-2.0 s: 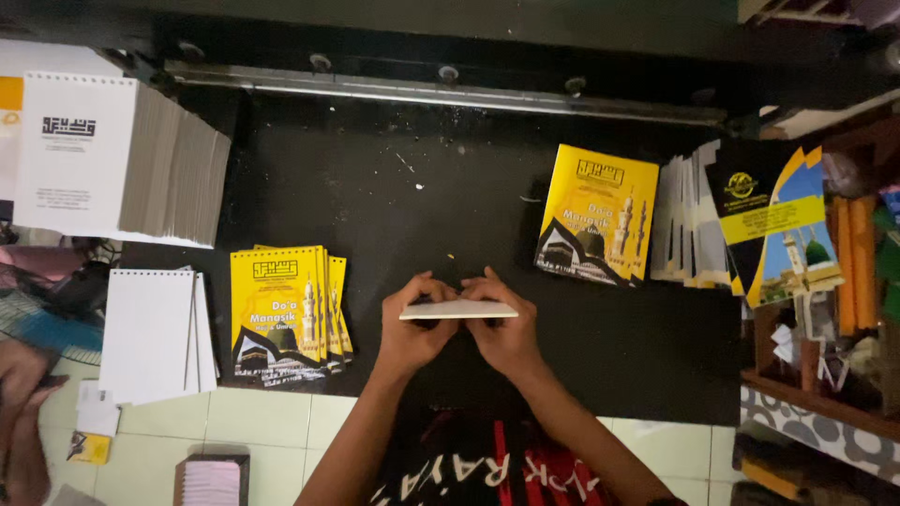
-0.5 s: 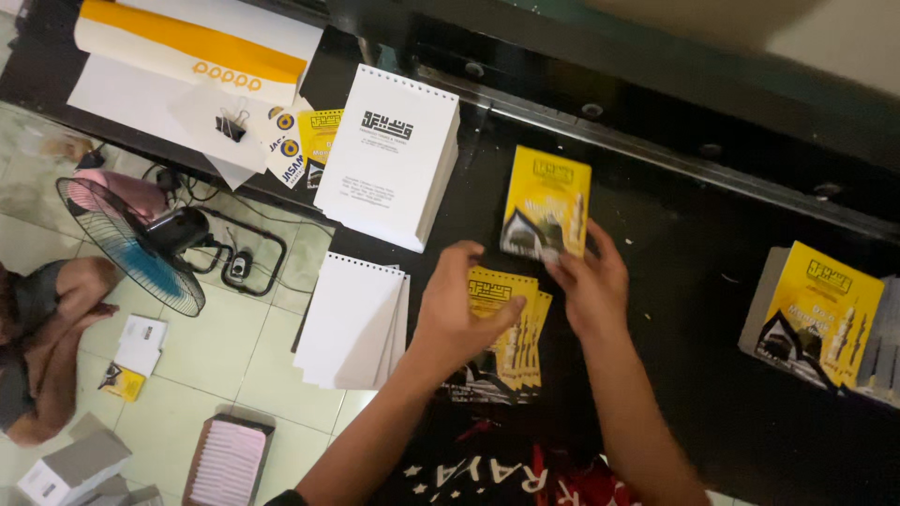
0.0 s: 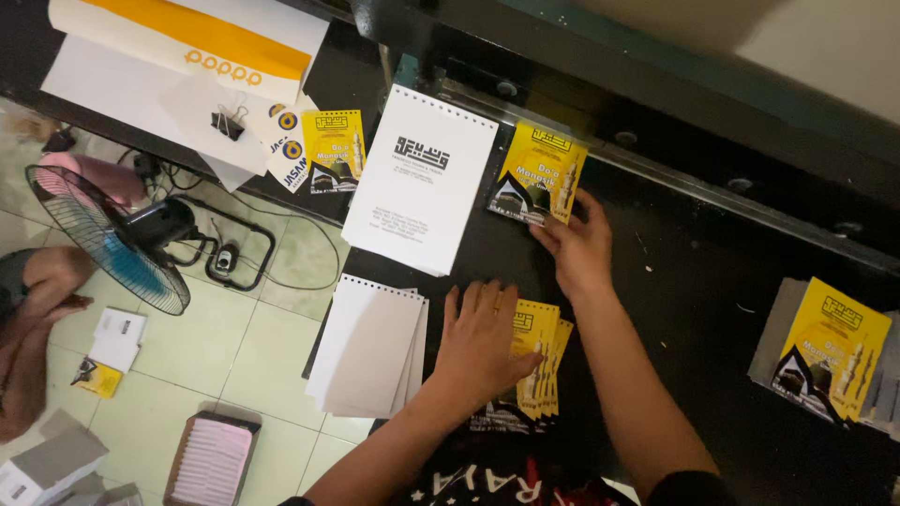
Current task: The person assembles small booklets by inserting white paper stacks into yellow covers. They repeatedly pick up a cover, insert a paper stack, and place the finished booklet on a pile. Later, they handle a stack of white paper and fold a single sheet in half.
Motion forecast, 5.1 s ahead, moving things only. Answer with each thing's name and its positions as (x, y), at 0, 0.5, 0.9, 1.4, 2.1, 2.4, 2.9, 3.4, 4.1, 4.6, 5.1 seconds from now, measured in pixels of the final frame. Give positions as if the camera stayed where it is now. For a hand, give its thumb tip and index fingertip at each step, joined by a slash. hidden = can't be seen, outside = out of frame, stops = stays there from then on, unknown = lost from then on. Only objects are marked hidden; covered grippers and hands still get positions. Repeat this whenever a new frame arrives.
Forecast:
bunch of yellow booklet covers: (539, 174) (538, 180) (542, 181) (539, 183) (539, 177) (564, 219) (549, 350) (524, 367) stops
bunch of yellow booklet covers: (831, 350) (831, 350) (831, 350) (831, 350) (831, 350) (831, 350) (831, 350) (831, 350) (828, 348) (807, 352) (805, 353)
left hand: (539, 357)/(511, 290) (537, 357)/(514, 290) (535, 352)/(518, 293) (548, 352)/(525, 295) (572, 411)/(555, 337) (542, 393)/(510, 338) (529, 387)/(525, 357) (587, 429)/(565, 373) (826, 353)/(810, 330) (818, 365)/(803, 340) (805, 371)/(793, 350)
right hand: (546, 219)/(576, 190) (544, 220)/(580, 186) (546, 222)/(582, 187) (545, 223)/(581, 187) (549, 226)/(581, 187) (573, 287)/(614, 239) (567, 433)/(607, 369) (720, 468)/(729, 444) (857, 429)/outside (825, 435)/(885, 403) (827, 430)/(887, 396)

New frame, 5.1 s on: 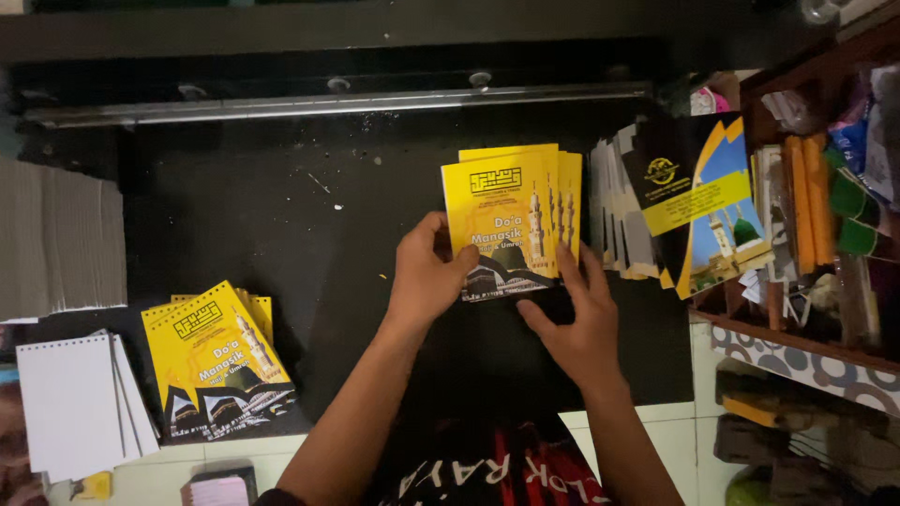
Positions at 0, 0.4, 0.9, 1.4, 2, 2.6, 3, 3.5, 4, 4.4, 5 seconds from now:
bunch of yellow booklet covers: (499, 228) (390, 310) (401, 362) (348, 298) (406, 335) (268, 288) (246, 224) (224, 173) (229, 160) stops
left hand: (472, 251)/(465, 233) (350, 294)/(348, 303) (382, 362)/(393, 354) (316, 276)/(338, 304) (373, 344)/(358, 314) (209, 358)/(211, 313) (150, 354)/(119, 301) (206, 382)/(184, 322) (191, 376)/(184, 313) (194, 376)/(188, 310) (183, 373)/(175, 302)
right hand: (519, 301)/(562, 241) (500, 345)/(519, 301) (367, 314)/(372, 298) (347, 262)/(345, 294) (372, 322)/(390, 311) (279, 354)/(306, 305) (224, 296)/(260, 237) (209, 229)/(236, 185) (205, 205)/(235, 164) (196, 206)/(231, 165) (203, 208)/(241, 164)

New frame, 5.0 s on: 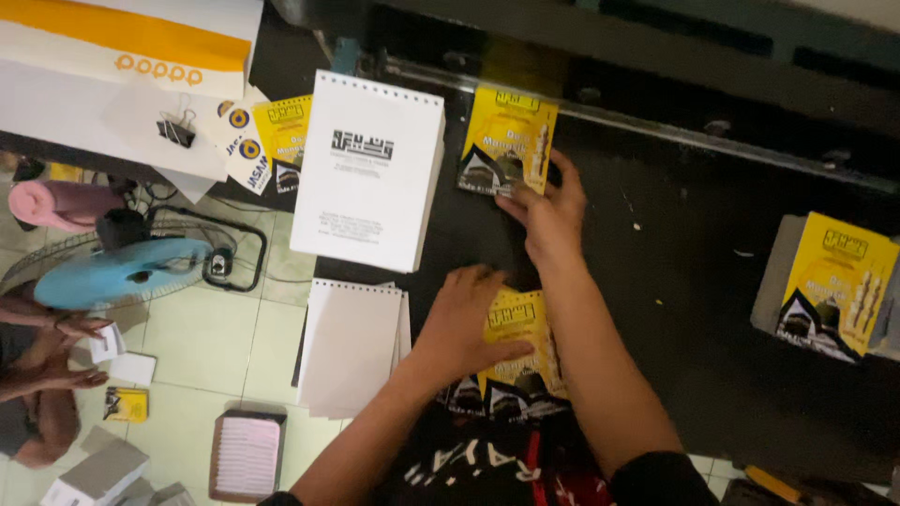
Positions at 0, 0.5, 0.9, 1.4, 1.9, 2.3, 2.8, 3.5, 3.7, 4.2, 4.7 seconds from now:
bunch of yellow booklet covers: (508, 143) (529, 178) (569, 294) (544, 334) (532, 333) stops
bunch of yellow booklet covers: (835, 285) (835, 285) (835, 285) (835, 285) (835, 285) (827, 286) (816, 286) (769, 246) (732, 298) (713, 320) (702, 315)
left hand: (532, 349)/(505, 275) (538, 361)/(473, 274) (538, 349)/(538, 324) (522, 372)/(520, 358) (744, 380)/(727, 331) (853, 307)/(802, 264) (824, 300)/(807, 272) (777, 290)/(787, 268) (745, 340)/(762, 308) (732, 347)/(746, 326) (723, 340)/(725, 331)
right hand: (516, 187)/(556, 154) (545, 247)/(588, 200) (589, 374)/(633, 317) (627, 442)/(625, 356) (886, 371)/outside (888, 368)/outside (875, 357)/outside (877, 368)/outside (796, 368)/(891, 332) (717, 332)/(748, 312) (714, 336)/(731, 320)

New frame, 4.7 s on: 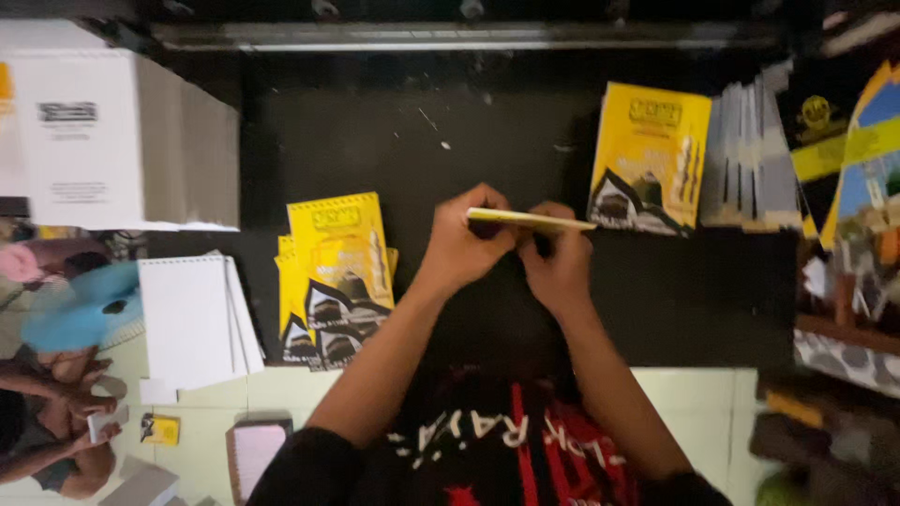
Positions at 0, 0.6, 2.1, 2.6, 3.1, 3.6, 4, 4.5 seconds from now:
bunch of yellow booklet covers: (529, 219) (448, 161) (329, 98) (329, 98) (325, 93) (359, 178) (324, 269) (332, 292)
left hand: (511, 234)/(505, 223) (327, 188)/(299, 136) (344, 269)/(332, 242) (347, 270)/(336, 236) (355, 276)/(350, 233) (267, 269)/(243, 221) (282, 294)/(269, 266) (480, 252)/(463, 208)
right hand: (531, 237)/(537, 215) (452, 220)/(488, 153) (311, 123)/(333, 75) (312, 121)/(342, 74) (317, 119)/(352, 74) (346, 230)/(389, 159) (365, 323)/(382, 239) (682, 228)/(723, 202)

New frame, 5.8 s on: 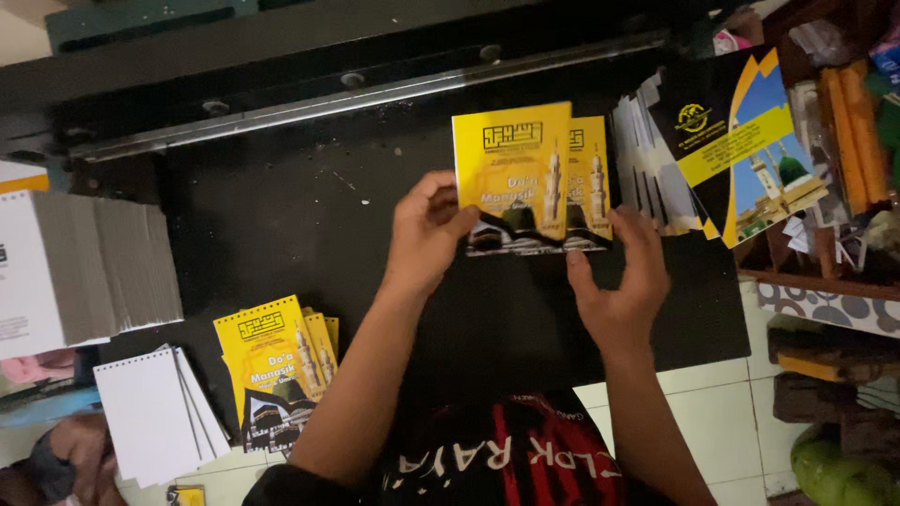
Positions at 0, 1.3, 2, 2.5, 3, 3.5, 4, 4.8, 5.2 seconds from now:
bunch of yellow booklet covers: (512, 179) (404, 257) (245, 194) (247, 171) (244, 171) (245, 171) (245, 172) (263, 246) (259, 331)
left hand: (482, 211)/(477, 181) (373, 293)/(362, 279) (252, 337)/(218, 298) (260, 363)/(229, 306) (261, 366)/(227, 308) (263, 361)/(237, 303) (261, 357)/(234, 300) (155, 384)/(143, 324) (152, 405)/(141, 374)
right hand: (573, 250)/(615, 211) (414, 292)/(438, 242) (253, 231)/(269, 185) (242, 200)/(267, 157) (234, 204)/(257, 156) (239, 202)/(260, 154) (238, 205)/(262, 155) (251, 317)/(286, 236) (265, 396)/(283, 323)

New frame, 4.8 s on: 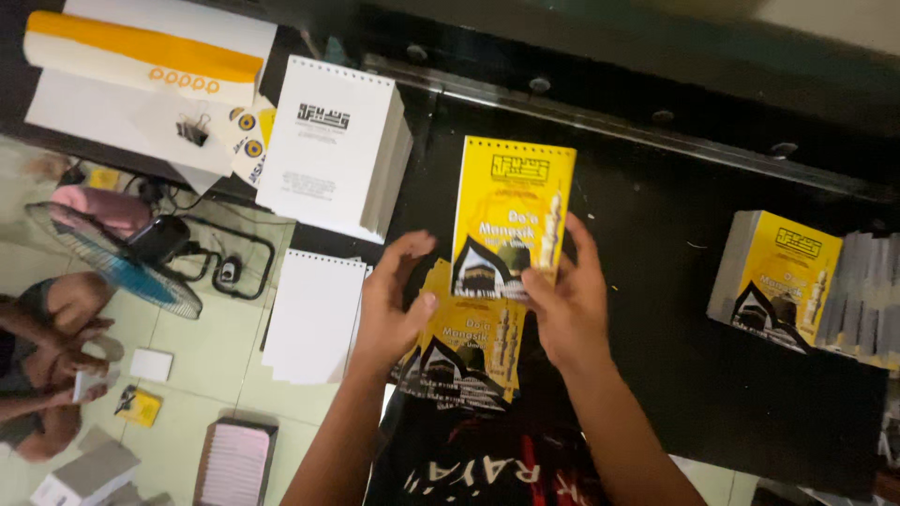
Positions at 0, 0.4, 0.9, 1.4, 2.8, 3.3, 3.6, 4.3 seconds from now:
bunch of yellow booklet covers: (512, 219) (509, 293) (482, 336) stops
bunch of yellow booklet covers: (785, 281) (785, 281) (785, 281) (785, 281) (769, 276) (713, 262) (680, 296) (652, 245)
left hand: (443, 301)/(428, 242) (479, 321)/(479, 290) (488, 363)/(434, 316) (751, 329)/(739, 282) (750, 289)/(743, 266) (683, 276)/(703, 251) (682, 296)/(703, 273) (685, 266)/(686, 252)
right hand: (521, 278)/(565, 222) (531, 355)/(550, 296) (715, 441)/(707, 392) outside (813, 336)/(851, 322) (732, 308)/(824, 269) (686, 302)/(730, 268) (672, 281)/(715, 247)

